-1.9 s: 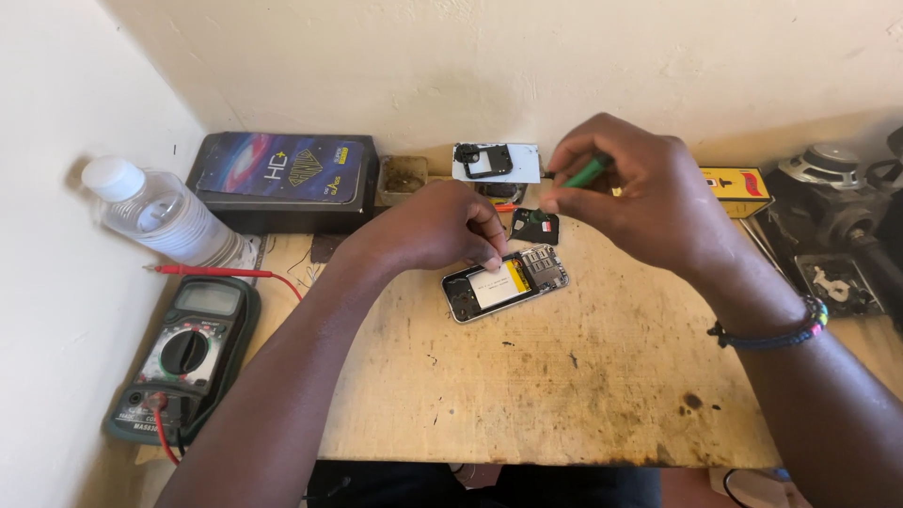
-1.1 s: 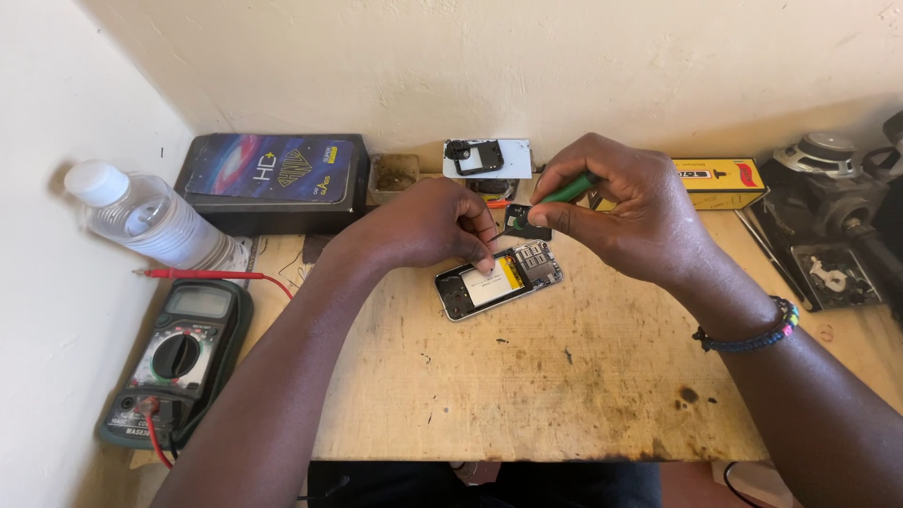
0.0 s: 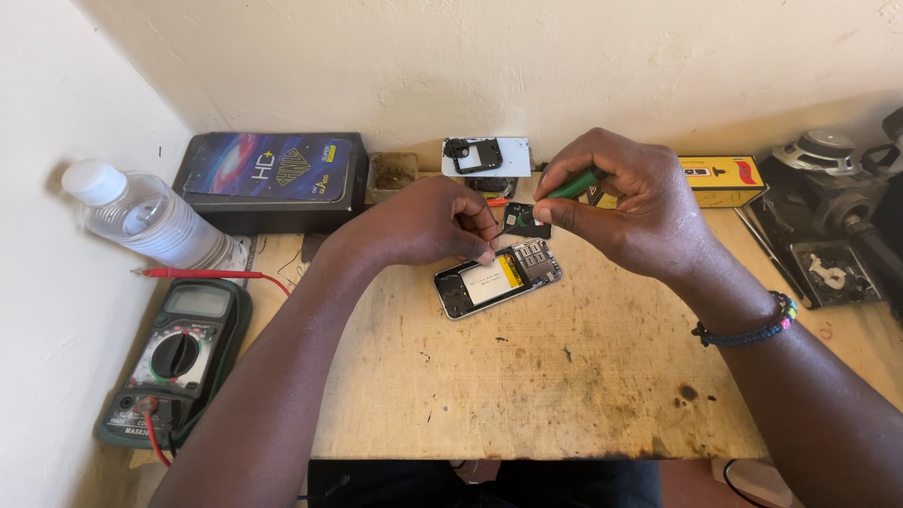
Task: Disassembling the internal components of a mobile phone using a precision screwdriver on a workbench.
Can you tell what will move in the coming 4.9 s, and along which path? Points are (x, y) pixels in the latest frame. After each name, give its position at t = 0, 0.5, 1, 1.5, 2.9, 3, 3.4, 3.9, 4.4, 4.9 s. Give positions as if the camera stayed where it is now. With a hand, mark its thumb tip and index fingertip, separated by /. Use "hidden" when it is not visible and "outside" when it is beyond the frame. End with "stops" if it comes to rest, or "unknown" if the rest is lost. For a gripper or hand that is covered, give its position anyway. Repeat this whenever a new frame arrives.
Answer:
green precision screwdriver: (553, 199) (552, 204) (561, 201) (564, 230) (538, 248) (535, 251) (533, 250) (539, 240) (539, 239) (535, 248)
left hand: (492, 260)/(493, 252) (492, 262)/(493, 253) (491, 258)/(495, 253) (500, 286)/(501, 252) stops
right hand: (533, 205)/(544, 194) (530, 210)/(542, 201) (538, 211)/(551, 197) (538, 239)/(550, 235) (540, 253)/(522, 255) (535, 258)/(518, 263) (515, 257)/(513, 258) (501, 242)/(519, 229) (508, 245)/(528, 244) (528, 258)/(519, 251)

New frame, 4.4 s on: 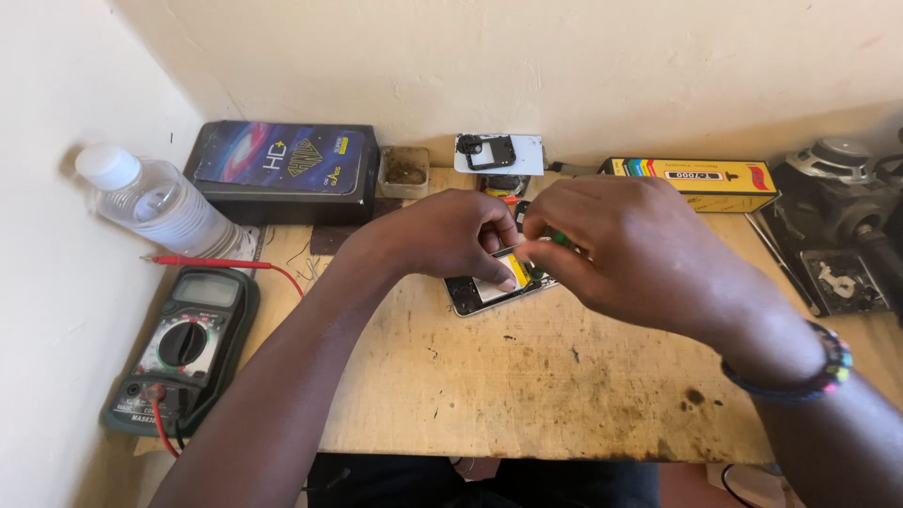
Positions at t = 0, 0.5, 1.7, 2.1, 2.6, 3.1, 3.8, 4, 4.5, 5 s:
green precision screwdriver: (556, 243) (551, 252) (621, 153) (598, 170) (602, 172) (551, 229) (543, 233) (544, 235) (532, 266) (505, 290)
left hand: (511, 291)/(513, 254) (509, 288)/(507, 255) (515, 287)/(515, 254) (505, 280)/(515, 254) (506, 282)/(509, 252) (482, 287)/(492, 251) (478, 298)/(494, 254) (478, 298)/(494, 255) (474, 292)/(497, 258) (468, 286)/(478, 271)
right hand: (524, 248)/(544, 247) (544, 261)/(535, 254) (602, 149)/(621, 141) (584, 169)/(596, 168) (596, 166)/(594, 159) (540, 224)/(550, 209) (527, 234)/(536, 220) (529, 233)/(537, 219) (504, 286)/(518, 280) (516, 288)/(466, 286)

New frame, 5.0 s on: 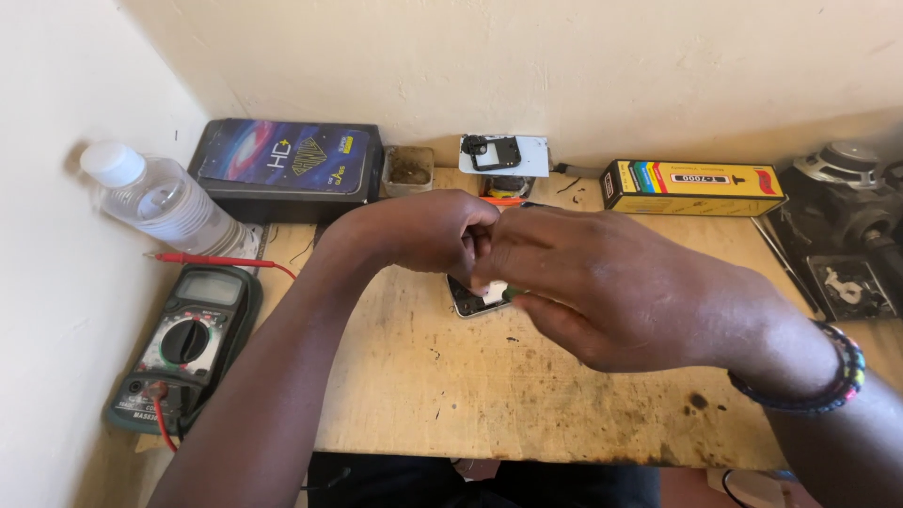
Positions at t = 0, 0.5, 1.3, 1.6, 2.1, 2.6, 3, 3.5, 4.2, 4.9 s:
green precision screwdriver: (514, 291) (515, 280) (515, 276) (521, 269) (515, 268) (605, 161) (601, 165) (600, 166) (527, 264) (525, 265)
left hand: (474, 287)/(484, 272) (485, 295)/(491, 265) (481, 292)/(487, 267) (482, 294)/(473, 260) (482, 295)/(489, 266) (483, 297)/(505, 263) (485, 286)/(504, 260) (476, 284)/(499, 263) (467, 279)/(494, 268) (473, 288)/(490, 261)
right hand: (525, 290)/(475, 286) (506, 306)/(473, 231) (507, 293)/(477, 248) (493, 288)/(489, 256) (506, 295)/(486, 247) (591, 160)/(606, 107) (593, 155)/(601, 137) (589, 156)/(597, 138) (522, 273)/(522, 270) (520, 281)/(521, 274)

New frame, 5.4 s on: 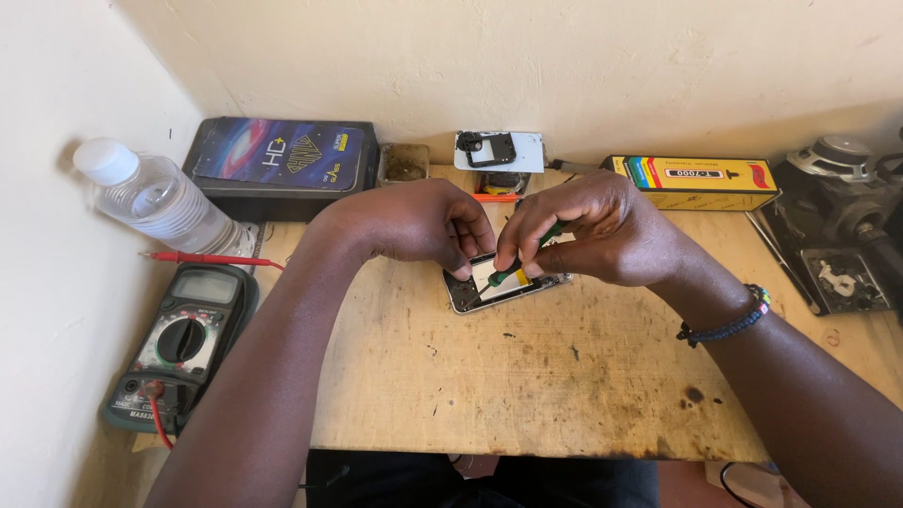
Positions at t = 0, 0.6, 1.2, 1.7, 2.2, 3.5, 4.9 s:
green precision screwdriver: (519, 258) (517, 262) (518, 262) (519, 261) (515, 268) (476, 292) (465, 292)
opened mobile phone with exposed battery: (508, 279) (507, 279) (508, 279) (509, 278) (505, 278) (510, 288) (473, 295)
left hand: (465, 283)/(487, 254) (465, 284)/(485, 256) (463, 307)/(483, 254) (455, 305)/(482, 258) (458, 293)/(485, 253) (465, 266)/(456, 262) (452, 250)/(452, 259)
right hand: (515, 272)/(522, 266) (517, 274)/(524, 271) (514, 274)/(521, 270) (518, 271)/(523, 266) (509, 273)/(505, 283) (460, 290)/(468, 308) (452, 313)/(433, 254)

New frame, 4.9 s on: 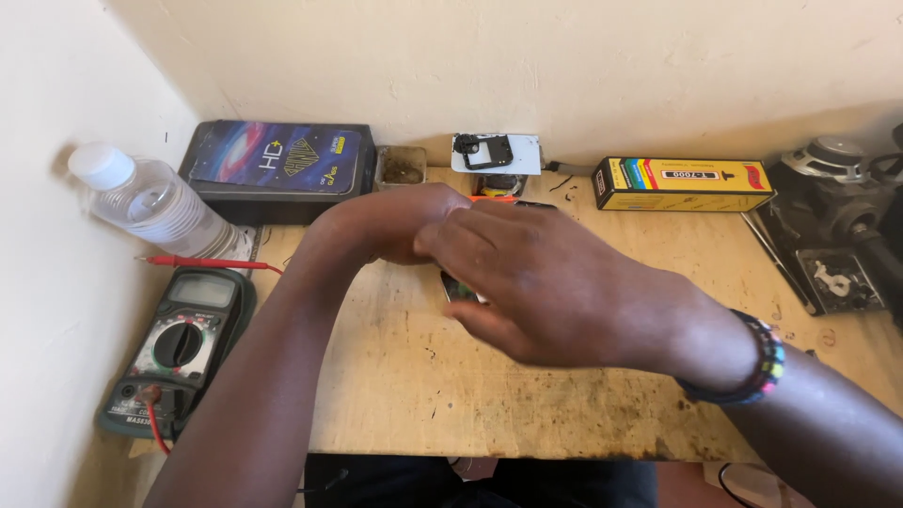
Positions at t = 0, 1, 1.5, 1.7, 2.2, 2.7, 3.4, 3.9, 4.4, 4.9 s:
green precision screwdriver: (463, 289) (459, 277) (464, 283) (471, 272) (588, 186) (596, 248) (600, 229) stops
opened mobile phone with exposed battery: (471, 294) (460, 305) (479, 291) (467, 301) (511, 290) (512, 306) stops
black plastic inner phone frame: (484, 151) (484, 151) (484, 151) (484, 151) (484, 151) (484, 151) (492, 145) (491, 155) (496, 159) (544, 169)
left hand: (450, 249)/(450, 258) (447, 258)/(448, 259) (451, 258)/(458, 271) (445, 257)/(447, 257) (463, 280)/(496, 270) (469, 294)/(502, 282) (459, 146)/(467, 132) (468, 185)/(479, 162) (480, 178)/(484, 166) (508, 155)/(517, 154)
right hand: (450, 311)/(431, 252) (435, 283)/(457, 269) (457, 305)/(435, 248) (452, 291)/(450, 263) (596, 201)/(592, 187) (609, 254)/(609, 246) (565, 173)/(561, 164) (559, 160)/(552, 164) (566, 153)/(561, 159) (535, 199)/(552, 138)

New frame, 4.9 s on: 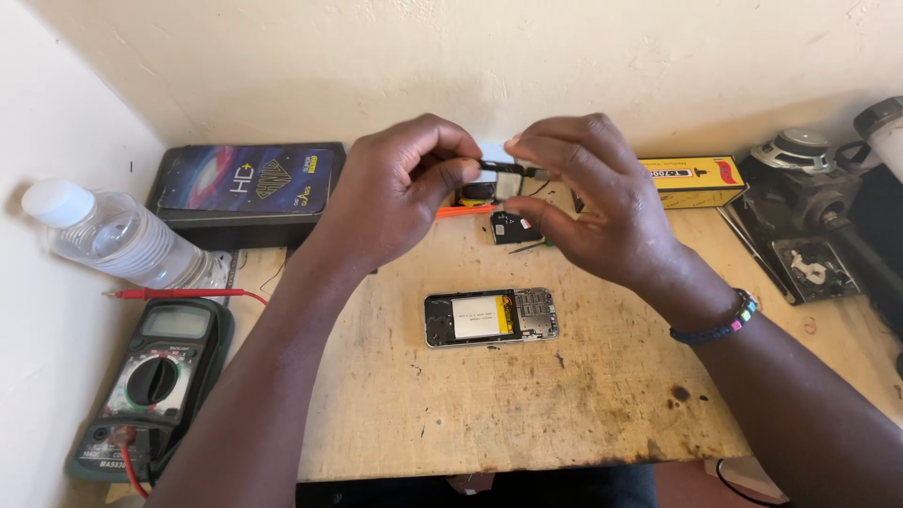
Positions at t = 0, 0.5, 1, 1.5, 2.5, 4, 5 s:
opened mobile phone with exposed battery: (491, 317) (491, 317) (501, 322) (490, 247) (479, 213) (479, 212) (479, 220)
black plastic inner phone frame: (508, 178) (531, 203) (555, 193) (536, 176) (506, 184) stops
left hand: (471, 166)/(480, 164) (505, 253)/(493, 230) (497, 358)/(496, 304) (498, 290)/(503, 230) (503, 247)/(500, 191) (504, 244)/(502, 180) (492, 154)/(508, 169)
right hand: (500, 208)/(512, 147) (535, 218)/(514, 166) (540, 190)/(539, 172) (542, 180)/(531, 145) (522, 187)/(513, 154) (520, 176)/(519, 152) (522, 192)/(516, 174)

